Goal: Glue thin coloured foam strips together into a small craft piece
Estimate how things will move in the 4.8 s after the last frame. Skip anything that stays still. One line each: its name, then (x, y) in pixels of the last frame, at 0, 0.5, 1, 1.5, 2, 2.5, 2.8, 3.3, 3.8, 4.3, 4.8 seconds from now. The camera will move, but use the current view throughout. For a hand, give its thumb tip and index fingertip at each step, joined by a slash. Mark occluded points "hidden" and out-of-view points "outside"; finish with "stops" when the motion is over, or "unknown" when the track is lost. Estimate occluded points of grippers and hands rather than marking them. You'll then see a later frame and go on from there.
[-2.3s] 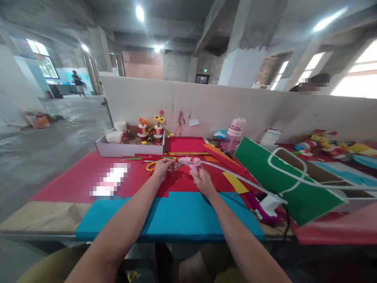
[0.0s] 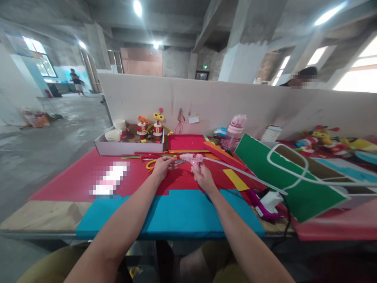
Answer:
pink hot glue gun: (194, 160) (205, 159) (200, 161) (204, 165) stops
small rolled yellow foam piece: (176, 158) (175, 156) (177, 157) (180, 159) (181, 158) (183, 159) (181, 161) (182, 162) (183, 163) (185, 163) (186, 159)
left hand: (177, 158)/(174, 159) (177, 157)/(175, 158) (179, 158)/(176, 159) (182, 160)/(179, 161) (183, 161)/(180, 163) (182, 160)/(180, 158) (182, 161)/(180, 159) (182, 162)/(181, 160) (181, 164)/(186, 162) (180, 165)/(187, 163) (179, 158)/(179, 156)
right hand: (192, 167)/(192, 167) (202, 163)/(202, 166) (198, 161)/(200, 162) (181, 162)/(180, 156) (181, 161)/(181, 157) (183, 161)/(183, 158) (182, 161)/(181, 159) (182, 162)/(181, 160) (183, 162)/(183, 161) (184, 162)/(184, 161) (186, 160)/(188, 158)

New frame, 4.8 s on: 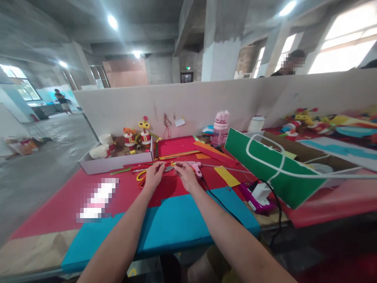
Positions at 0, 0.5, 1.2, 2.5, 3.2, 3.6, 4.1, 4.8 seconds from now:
pink hot glue gun: (195, 167) (195, 167) (192, 164) (186, 161) (184, 162) stops
small rolled yellow foam piece: (174, 165) (170, 167) (167, 169) (161, 167) stops
left hand: (166, 165)/(167, 163) (169, 168)/(170, 166) (166, 169)/(165, 167) stops
right hand: (174, 166)/(176, 164) (170, 168)/(172, 165) (183, 164)/(184, 163) (183, 166)/(183, 170) stops

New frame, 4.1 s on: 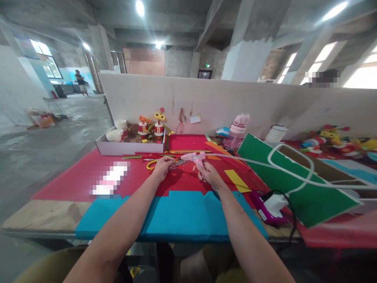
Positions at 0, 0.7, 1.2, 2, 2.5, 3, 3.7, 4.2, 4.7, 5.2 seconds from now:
pink hot glue gun: (197, 159) (197, 159) (197, 160) (197, 159) (208, 158) (204, 162) (210, 165) stops
right hand: (196, 164)/(194, 166) (196, 164)/(194, 166) (196, 165)/(195, 168) (197, 165)/(197, 168) (204, 162)/(204, 164) (207, 161)/(210, 163) (179, 163)/(178, 159) (182, 162)/(181, 160) stops

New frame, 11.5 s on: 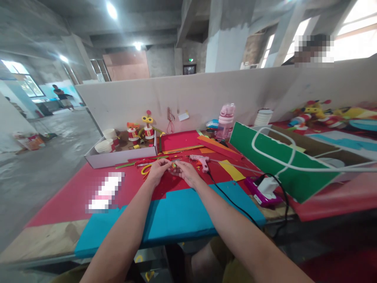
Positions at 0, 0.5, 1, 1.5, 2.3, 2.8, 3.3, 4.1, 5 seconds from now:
left hand: (173, 163)/(172, 165) (174, 165)/(173, 167) (174, 162)/(174, 163) (177, 170)/(175, 169) (176, 165)/(174, 164) (176, 164)/(173, 163) (175, 164)/(174, 162) (178, 168)/(177, 162) (174, 164)/(173, 166)
right hand: (174, 162)/(173, 165) (174, 162)/(174, 168) (177, 159)/(176, 163) (178, 159)/(180, 161) (181, 157)/(182, 163) (183, 155)/(185, 162) (179, 156)/(178, 162) (174, 168)/(177, 164) (173, 167)/(175, 162)

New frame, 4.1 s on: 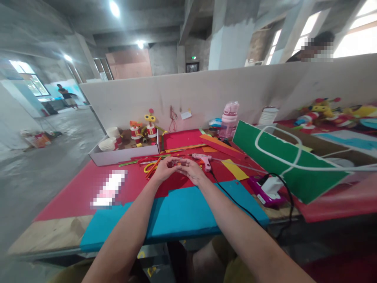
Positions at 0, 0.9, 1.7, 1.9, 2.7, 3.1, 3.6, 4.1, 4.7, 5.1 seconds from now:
small rolled yellow foam piece: (178, 164) (176, 162) (176, 162) (181, 162) (178, 164) (189, 156) (184, 156) stops
scissors with red and yellow handles: (160, 165) (160, 165) (160, 165) (160, 165) (165, 160) (169, 163) (162, 163) (167, 167) stops
left hand: (181, 166)/(180, 161) (177, 162)/(176, 165) (176, 160)/(175, 162) (160, 157)/(160, 159) (154, 173)/(160, 165) (160, 177)/(162, 168) (163, 184)/(166, 168) (163, 186)/(170, 170) stops
right hand: (177, 166)/(180, 162) (175, 166)/(178, 160) (177, 161)/(178, 160) (181, 158)/(182, 158) (179, 159)/(180, 161) (190, 153)/(192, 154) (186, 155)/(188, 155) (185, 155)/(186, 155) (183, 157)/(183, 156) (182, 157)/(183, 157)

